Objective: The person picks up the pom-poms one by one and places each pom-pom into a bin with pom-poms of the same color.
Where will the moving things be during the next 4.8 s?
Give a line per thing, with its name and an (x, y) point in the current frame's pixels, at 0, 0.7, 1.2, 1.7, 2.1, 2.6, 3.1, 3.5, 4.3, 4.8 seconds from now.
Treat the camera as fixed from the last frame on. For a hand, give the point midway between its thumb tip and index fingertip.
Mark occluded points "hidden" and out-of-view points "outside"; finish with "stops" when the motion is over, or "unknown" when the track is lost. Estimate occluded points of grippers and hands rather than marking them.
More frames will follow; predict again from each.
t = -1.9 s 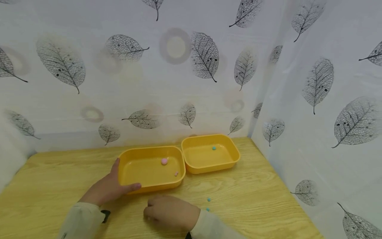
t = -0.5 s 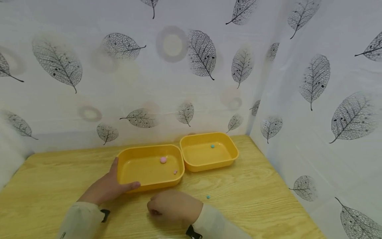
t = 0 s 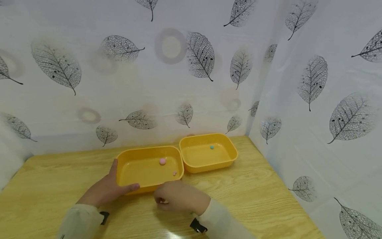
right hand: (158, 207) (165, 181) (171, 172) (174, 170) (174, 170) (175, 170) (175, 170) (175, 169) (175, 165) (175, 165)

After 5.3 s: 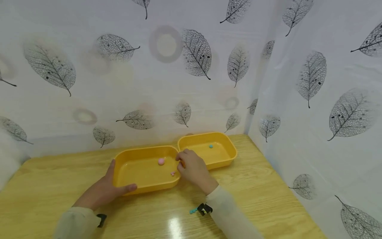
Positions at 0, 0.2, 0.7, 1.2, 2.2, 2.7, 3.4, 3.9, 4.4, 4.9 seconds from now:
large yellow bin: (147, 169) (147, 169) (147, 169) (148, 168) (147, 167) (139, 167) (116, 167) (111, 168) stops
small yellow bin: (207, 151) (207, 151) (207, 151) (207, 151) (208, 151) (208, 151) (208, 151) (208, 151) (203, 156) (199, 160)
left hand: (121, 172) (121, 172) (121, 171) (134, 168) (138, 169) (128, 168) (104, 166) (134, 163) (173, 172) (176, 167)
right hand: (178, 163) (186, 162) (201, 165) (198, 167) (198, 167) (199, 167) (199, 167) (198, 167) (192, 173) (188, 180)

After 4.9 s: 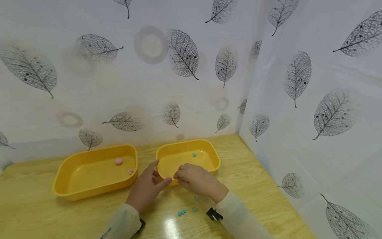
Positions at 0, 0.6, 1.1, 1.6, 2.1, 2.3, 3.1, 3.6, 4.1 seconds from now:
small yellow bin: (187, 161) (182, 162) (181, 163) stops
left hand: (165, 168) (161, 171) (157, 168) stops
right hand: (176, 181) (180, 202) (181, 213) (182, 213) (181, 206) (180, 203) (185, 161) (182, 158) (179, 159)

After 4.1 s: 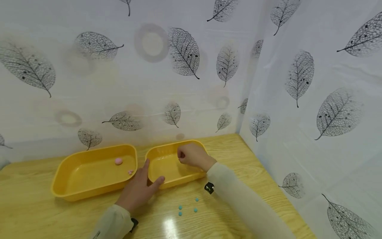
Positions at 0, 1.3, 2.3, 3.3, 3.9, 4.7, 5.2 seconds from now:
right hand: (180, 159) (180, 163) (187, 192) (191, 196) (199, 198) stops

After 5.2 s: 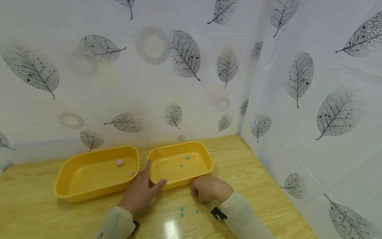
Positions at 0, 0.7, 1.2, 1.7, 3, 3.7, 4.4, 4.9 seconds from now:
right hand: (200, 200) (197, 197) (185, 185) (190, 168) stops

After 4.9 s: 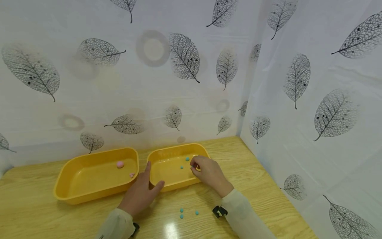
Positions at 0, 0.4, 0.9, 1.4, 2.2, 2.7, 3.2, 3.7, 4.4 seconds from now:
right hand: (191, 169) (190, 169) (190, 168) (189, 167) (189, 166) (189, 163) (193, 170) (186, 190) (183, 201)

